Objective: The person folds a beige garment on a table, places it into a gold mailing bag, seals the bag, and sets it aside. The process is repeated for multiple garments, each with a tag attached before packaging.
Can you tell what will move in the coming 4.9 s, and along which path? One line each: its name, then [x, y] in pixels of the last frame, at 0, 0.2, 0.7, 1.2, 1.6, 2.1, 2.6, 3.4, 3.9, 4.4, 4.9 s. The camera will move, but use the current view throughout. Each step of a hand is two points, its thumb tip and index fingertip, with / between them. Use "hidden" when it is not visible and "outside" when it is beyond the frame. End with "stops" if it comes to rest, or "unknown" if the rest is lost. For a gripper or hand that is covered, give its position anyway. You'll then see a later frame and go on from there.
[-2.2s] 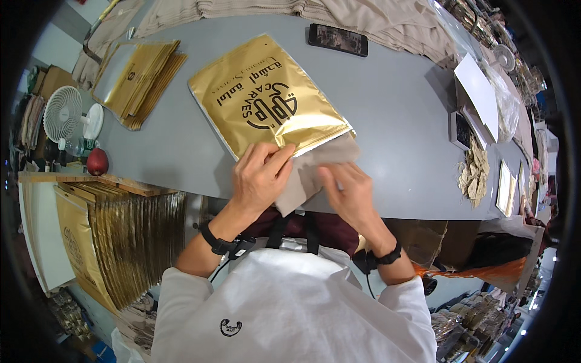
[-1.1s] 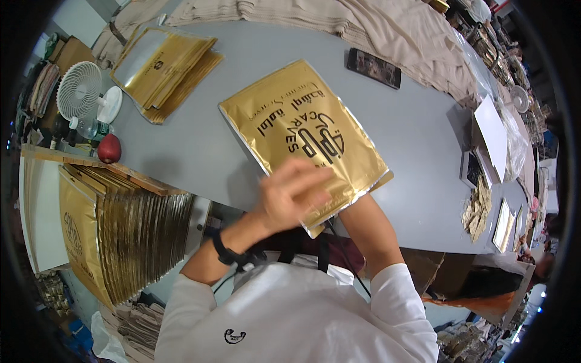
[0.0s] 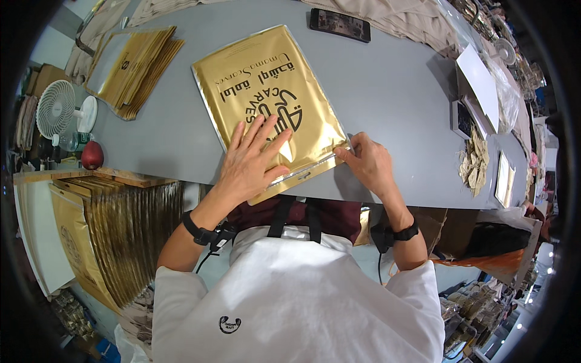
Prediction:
gold printed mailing bag: [271, 109] [268, 113] [249, 128] [254, 128] [256, 111] [221, 161] [75, 249] [67, 228] stops
folded beige scarf: hidden hidden hidden hidden hidden [199, 142] [77, 272] [78, 269] hidden hidden hidden
left hand: [286, 170]/[288, 132] [266, 186]/[270, 172] [266, 202]/[271, 203] [219, 192]/[224, 186] [226, 186]/[254, 179] [202, 182]/[212, 187] [87, 270]/[92, 260] [83, 262]/[101, 252] [144, 141]/[167, 146] [267, 34]/[275, 49] [338, 3]/[336, 9]
right hand: [339, 145]/[353, 149] [326, 164]/[335, 179] [272, 204]/[279, 219] [311, 179]/[310, 178] [329, 191]/[324, 180] [324, 167]/[322, 162] [338, 152]/[336, 149] [337, 154]/[336, 151] [369, 70]/[370, 71] [372, 24]/[371, 18] [377, 2]/[377, 1]

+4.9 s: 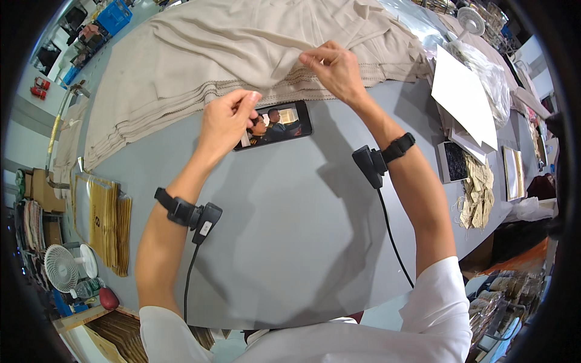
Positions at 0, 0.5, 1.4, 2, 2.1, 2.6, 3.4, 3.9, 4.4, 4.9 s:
beige scarf with stitched edge: [263, 44] [266, 32] [293, 31] [292, 122] [296, 121] [299, 126] hidden [82, 244] [155, 188] [163, 227]
left hand: [253, 95]/[257, 98] [254, 68]/[246, 67] [142, 91]/[151, 92] [299, 182]/[303, 170] [300, 180]/[303, 167] [312, 164]/[306, 159] [274, 175]/[319, 129] [125, 125]/[149, 107] [85, 151]/[91, 153] [92, 178]/[94, 176]
right hand: [304, 59]/[305, 55] [306, 37]/[307, 35] [412, 53]/[409, 39] [349, 254]/[340, 242] [351, 252]/[345, 239] [361, 247]/[352, 239] [509, 234]/[518, 230] [552, 216]/[551, 207] [510, 213]/[508, 208] [468, 215]/[471, 205]

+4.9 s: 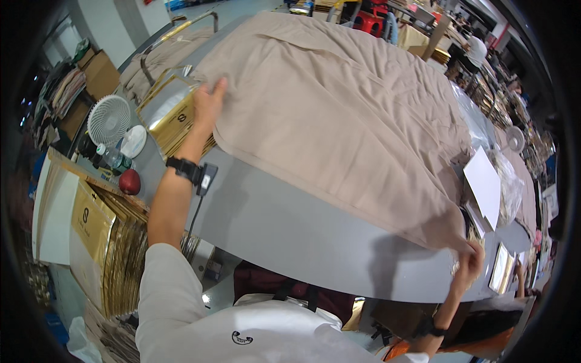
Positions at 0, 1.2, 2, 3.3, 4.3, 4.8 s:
beige scarf with stitched edge: [331, 136] [373, 162] [343, 206] [333, 220] [341, 202] [334, 232]
left hand: [225, 83]/[220, 84] [95, 25]/[112, 13] [84, 147]/[97, 141] [209, 143]/[209, 137] [229, 100]/[226, 93] [202, 205]/[198, 193]

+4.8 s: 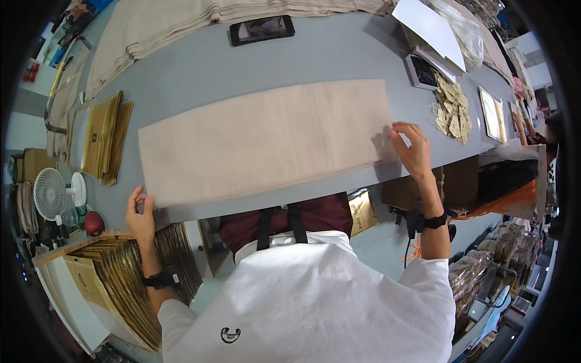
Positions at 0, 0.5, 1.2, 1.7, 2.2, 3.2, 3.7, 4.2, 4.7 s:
beige scarf with stitched edge: [271, 141] [279, 134] [290, 117] [290, 117] [290, 117] [194, 140] [201, 153] [209, 150] [227, 137]
white and brown cardboard sheet: [430, 31] [430, 31] [427, 23] [407, 4] [234, 143] [154, 131] hidden hidden hidden
left hand: [150, 196]/[142, 187] [155, 190]/[145, 186] [154, 193]/[145, 188] [144, 185]/[137, 176] [180, 172]/[176, 160] [148, 157]/[162, 152] [170, 182]/[154, 168] [162, 183]/[155, 160] [181, 179]/[167, 155]
right hand: [388, 137]/[390, 129] [373, 95]/[373, 87] [412, 38]/[417, 30] [428, 25]/[420, 18] [317, 130]/[314, 121] [179, 192]/[166, 160] [249, 147]/[240, 137] [252, 102]/[250, 83] [270, 75]/[269, 62]

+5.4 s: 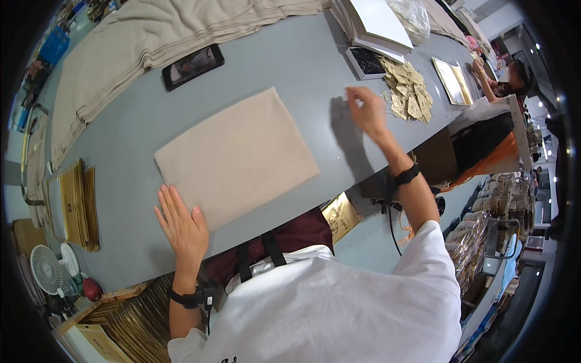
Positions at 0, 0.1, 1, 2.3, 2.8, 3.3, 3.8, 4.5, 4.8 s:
cream hang tag with string: hidden hidden [397, 53] [275, 149] [276, 147] [253, 163] [247, 172] [250, 164] [251, 165]
small safety pin: hidden hidden hidden hidden hidden hidden [234, 170] [229, 203] [227, 212]
right hand: [348, 95]/[348, 88] [376, 84]/[377, 80] [407, 51]/[404, 53] [366, 61]/[368, 61] [366, 60]/[371, 61] [370, 53]/[371, 51] [244, 162]/[236, 162] [235, 208]/[228, 194] [234, 216]/[225, 203]

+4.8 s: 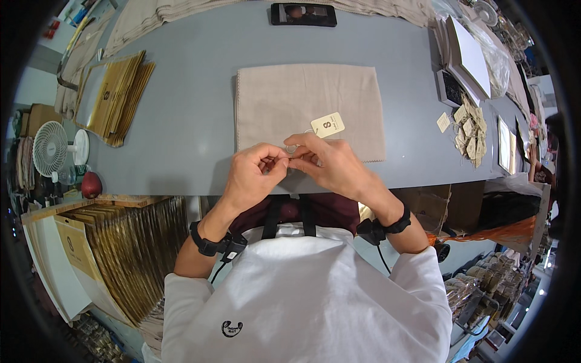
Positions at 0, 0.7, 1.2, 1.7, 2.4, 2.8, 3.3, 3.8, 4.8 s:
cream hang tag with string: [328, 125] [328, 125] [329, 124] [326, 125] [314, 130] [311, 132] [309, 134] [311, 133] [304, 137]
small safety pin: [290, 157] [287, 154] [274, 141] [271, 145] [263, 150] [258, 157] [253, 158] [256, 155] [252, 158]
left hand: [284, 162]/[284, 160] [282, 158]/[282, 156] [266, 144]/[264, 143] [265, 147]/[262, 146] [242, 168]/[244, 159] [243, 166]/[241, 162] [244, 162]/[241, 152] [248, 165]/[248, 158] [247, 161]/[250, 161]
right hand: [295, 164]/[293, 147] [292, 161]/[296, 157] [294, 146]/[298, 142] [284, 144]/[284, 137] [270, 151]/[273, 148] [267, 155]/[267, 154] [263, 160]/[261, 158] [262, 157]/[263, 155] [258, 163]/[253, 154]

